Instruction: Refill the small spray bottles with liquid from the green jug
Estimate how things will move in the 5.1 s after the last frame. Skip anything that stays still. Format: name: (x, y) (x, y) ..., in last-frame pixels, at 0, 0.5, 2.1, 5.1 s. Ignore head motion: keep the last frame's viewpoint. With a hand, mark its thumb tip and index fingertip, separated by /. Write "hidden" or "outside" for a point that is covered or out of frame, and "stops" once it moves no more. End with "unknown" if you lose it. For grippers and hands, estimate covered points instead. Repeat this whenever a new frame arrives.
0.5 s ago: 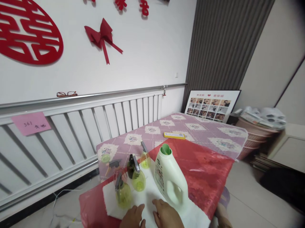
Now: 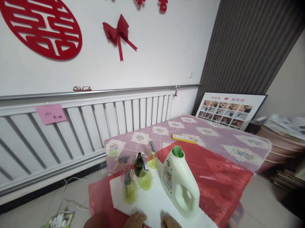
yellow ribbed spray bottle: (145, 179) (145, 179) (144, 183) (152, 217)
grey and pale green trigger spray head: (145, 163) (145, 163) (145, 166) (154, 211)

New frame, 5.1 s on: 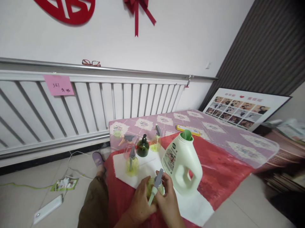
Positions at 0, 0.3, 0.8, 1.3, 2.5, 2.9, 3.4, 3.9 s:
pale green detergent jug: (183, 163) (183, 163) (183, 163) (183, 163) (183, 163) (183, 163) (188, 165) (212, 192)
yellow ribbed spray bottle: (152, 189) (152, 190) (155, 190) (155, 189) (156, 190) (149, 187) (149, 181) (150, 182)
grey and pale green trigger spray head: (157, 183) (161, 185) (175, 178) (184, 140) (143, 163) stops
left hand: (154, 202)/(151, 178) (155, 199)/(149, 177) (155, 204)/(149, 178) (155, 205)/(149, 178) (154, 206)/(150, 178) (150, 197)/(141, 175) (149, 194)/(141, 174) (149, 194)/(142, 173)
right hand: (155, 185)/(159, 173) (155, 185)/(157, 173) (164, 180)/(160, 172) (166, 144)/(164, 144) (161, 164)/(158, 158) (197, 175)/(201, 170) (196, 168)/(196, 166) (219, 181)/(213, 175)

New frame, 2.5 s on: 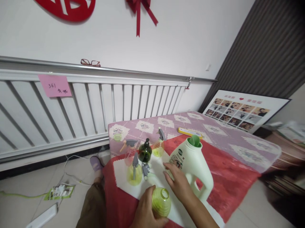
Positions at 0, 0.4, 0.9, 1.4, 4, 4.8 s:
pale green detergent jug: (192, 167) (192, 167) (203, 177) (239, 218) outside outside
yellow ribbed spray bottle: (161, 201) (153, 197) (153, 191) (155, 192) stops
left hand: (160, 220)/(153, 187) (155, 209)/(144, 184) (153, 205)/(144, 183) (154, 205)/(145, 181) (156, 207)/(148, 181) (156, 208)/(148, 181)
right hand: (167, 172)/(163, 165) (208, 185)/(211, 179) (206, 178)/(205, 174) (237, 196)/(227, 187) (217, 196)/(227, 198) (215, 198)/(228, 198)

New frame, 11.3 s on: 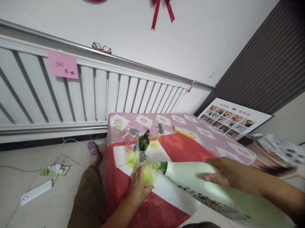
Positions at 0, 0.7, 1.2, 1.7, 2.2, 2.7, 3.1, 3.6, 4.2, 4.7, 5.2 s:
pale green detergent jug: (208, 188) (208, 188) (207, 188) (207, 189) (208, 189) (208, 189) (208, 189) (208, 189) (208, 185) (184, 158) (185, 160)
right hand: (202, 175)/(210, 178) (202, 175)/(211, 178) (202, 176)/(210, 179) (203, 177)/(210, 178) (203, 177)/(211, 178) (202, 176)/(211, 177) (204, 177)/(211, 179) (203, 177)/(211, 178) (208, 173)/(203, 170) (191, 159)/(192, 159) (199, 172)/(203, 169)

